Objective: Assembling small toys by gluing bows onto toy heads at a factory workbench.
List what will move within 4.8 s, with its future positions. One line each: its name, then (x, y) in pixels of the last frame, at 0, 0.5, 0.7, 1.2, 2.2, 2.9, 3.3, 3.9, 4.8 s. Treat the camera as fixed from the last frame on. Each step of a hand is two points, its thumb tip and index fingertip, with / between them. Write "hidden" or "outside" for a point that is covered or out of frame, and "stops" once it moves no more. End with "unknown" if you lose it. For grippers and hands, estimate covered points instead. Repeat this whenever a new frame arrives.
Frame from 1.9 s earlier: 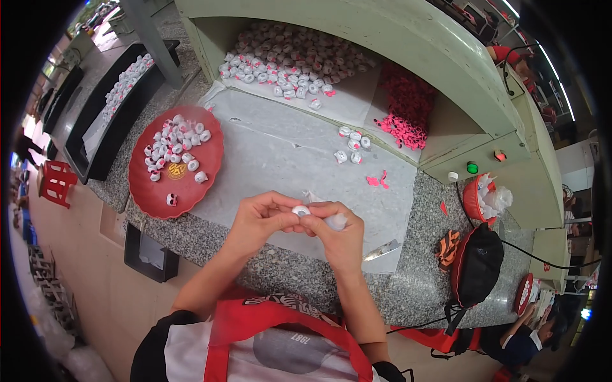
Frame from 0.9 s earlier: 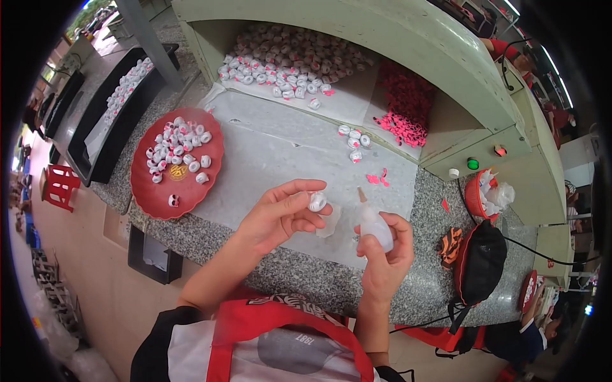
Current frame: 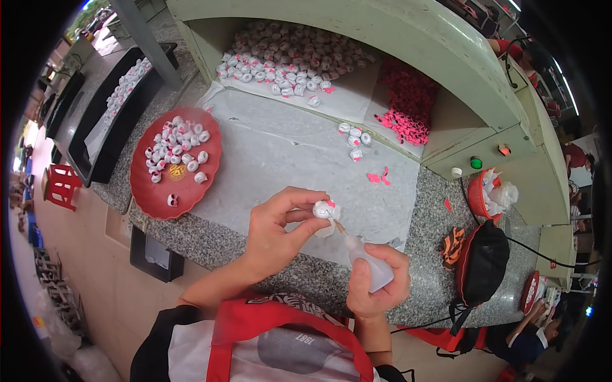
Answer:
translucent glue bottle: (370, 265) (371, 267) (371, 268) (376, 273) (396, 204) (392, 215) (376, 226) (366, 223) (359, 231)
white toy head: (324, 209) (324, 210) (327, 210) (331, 212) (324, 205) (320, 204) (311, 199) (330, 207) (326, 214)
small pink and black toy piece: hidden hidden hidden hidden hidden (355, 200) (337, 216) (327, 214) (327, 210)
right hand: (357, 258)/(374, 244) (358, 260)/(370, 249) (358, 262)/(371, 250) (364, 265)/(375, 254) (389, 203)/(396, 199) (361, 205)/(361, 196) (342, 219)/(344, 208) (332, 218)/(345, 206) (326, 223)/(335, 209)

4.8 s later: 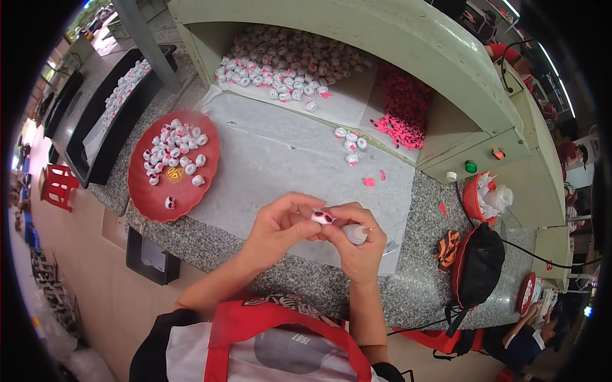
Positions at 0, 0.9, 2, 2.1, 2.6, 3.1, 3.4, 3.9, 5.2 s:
translucent glue bottle: (355, 234) (358, 216) (367, 266) (368, 268) (367, 267) (368, 269) (372, 270) (383, 210) (364, 237)
white toy head: (352, 159) (352, 159) (323, 212) (324, 213) (320, 209) (322, 212) (321, 209) (315, 205) (329, 216)
left hand: (312, 219)/(315, 199) (297, 155)/(295, 140) (319, 222)/(319, 199) (320, 222)/(321, 200) (315, 220)/(318, 195) (317, 224)/(321, 198) (316, 224)/(320, 197) (311, 218)/(314, 194) (323, 222)/(331, 204)
right hand: (323, 227)/(331, 212) (336, 210)/(346, 203) (356, 259)/(369, 249) (357, 259)/(368, 248) (358, 256)/(365, 247) (356, 258)/(369, 250) (361, 260)/(374, 251) (373, 207)/(378, 202) (335, 226)/(340, 216)

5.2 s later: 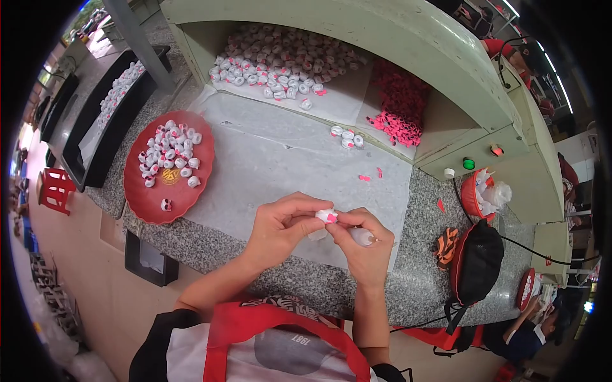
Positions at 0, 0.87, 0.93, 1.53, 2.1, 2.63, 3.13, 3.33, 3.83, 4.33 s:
translucent glue bottle: (361, 236) (360, 237) (359, 237) (339, 233) (337, 217) (342, 221) (376, 268) (373, 267) (366, 271) (366, 272)
white toy head: (326, 216) (321, 219) (319, 225) (300, 223) hidden hidden hidden hidden hidden hidden
white toy head: (337, 131) (337, 131) (337, 131) (337, 131) (337, 131) (313, 147) (328, 205) (327, 207) (323, 208) (324, 211)
left hand: (319, 222)/(328, 204) (313, 224)/(316, 205) (314, 230)/(316, 210) (299, 233)/(297, 213) (262, 139)/(264, 122) (314, 155)/(312, 145) (325, 217)/(326, 189) (325, 219)/(323, 193) (318, 217)/(322, 194) (317, 224)/(320, 198)
right hand: (332, 225)/(337, 216) (331, 224)/(335, 214) (328, 227)/(331, 217) (308, 228)/(309, 217) (313, 211)/(323, 199) (328, 221)/(346, 206) (366, 259)/(380, 243) (362, 259)/(374, 246) (351, 261)/(364, 249) (351, 261)/(363, 251)

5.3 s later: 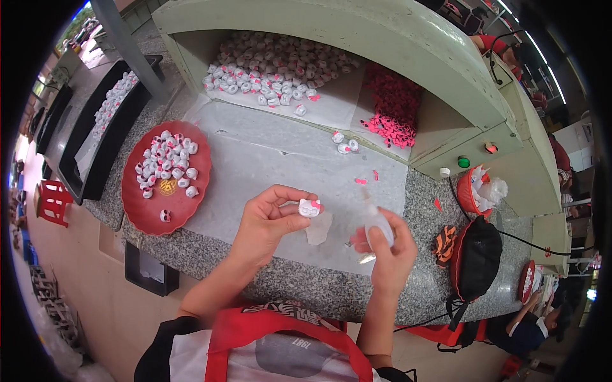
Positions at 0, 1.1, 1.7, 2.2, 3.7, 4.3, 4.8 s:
translucent glue bottle: (378, 227) (364, 245) (361, 240) (323, 226) (376, 231) (377, 191) (338, 145)
white toy head: (310, 207) (331, 223) (330, 225) (287, 218) hidden hidden hidden
white toy head: hidden hidden hidden hidden hidden (315, 200) (283, 201)
small pink and black toy piece: (361, 181) hidden (327, 217) hidden hidden hidden hidden
left hand: (309, 225)/(309, 198) (324, 232)/(331, 212) (318, 226)/(321, 207) (280, 223)/(281, 213) (351, 154)/(353, 145) (313, 206)/(317, 187) (283, 206)/(284, 187)
right hand: (370, 227)/(378, 215) (335, 232)/(343, 221) (327, 236)/(336, 219) (290, 225)/(297, 213) (357, 223)/(359, 219) (370, 190)/(380, 188) (332, 150)/(336, 141)

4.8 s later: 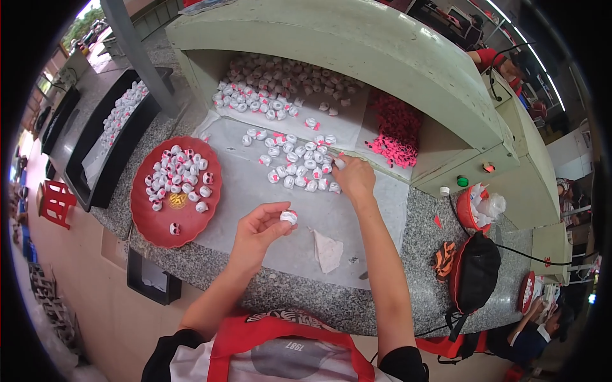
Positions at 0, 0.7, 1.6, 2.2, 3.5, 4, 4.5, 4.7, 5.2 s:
translucent glue bottle: (339, 163) (356, 176) (384, 203) (384, 242) (373, 294) (374, 297) (381, 295) (381, 298) (390, 257)
white toy head: (288, 219) hidden hidden (338, 228) (331, 237) (332, 237) (332, 238) (332, 239) (322, 224)
handful of pink and black toy pieces: hidden (386, 151) (374, 194) (383, 200) stops
left hand: (288, 224)/(289, 205) (320, 123)/(320, 121) (325, 128)/(324, 122) (336, 238)/(339, 216) (325, 248)/(330, 227) (327, 250)/(331, 225) (327, 253)/(330, 225) (328, 253)/(331, 225) (319, 240)/(322, 218)
right hand: (334, 169)/(338, 159) (348, 178)/(354, 173) (385, 207)/(382, 193) (377, 251)/(388, 231) (359, 288)/(370, 276) (357, 289)/(373, 276) (367, 289)/(378, 276) (367, 291)/(376, 279) (386, 258)/(387, 251)

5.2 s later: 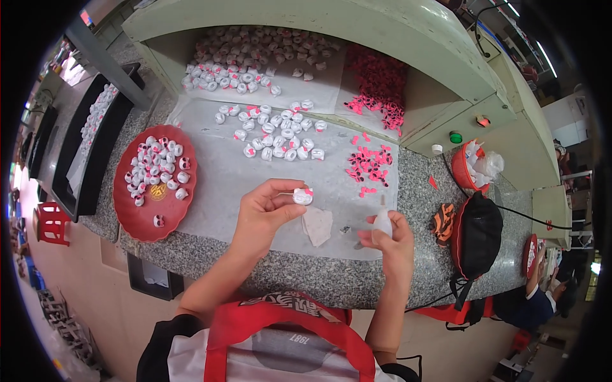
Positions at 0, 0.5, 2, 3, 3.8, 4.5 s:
translucent glue bottle: (382, 224) (372, 205) (370, 212) (363, 232) (363, 233) (313, 217)
white toy head: (303, 196) (315, 204) (308, 203) (328, 222) (326, 231) (279, 214)
small pink and black toy piece: (367, 191) (367, 191) (352, 206) hidden (325, 226) hidden
left hand: (302, 213)/(303, 188) (313, 216)/(315, 196) (306, 215)/(306, 193) (322, 229)/(329, 212) (317, 241)/(319, 223) (274, 222)/(276, 207)
right hand: (379, 226)/(379, 218) (366, 199)/(371, 196) (357, 210)/(360, 204) (332, 232)/(339, 217) (331, 236)/(335, 224) (284, 215)/(286, 207)

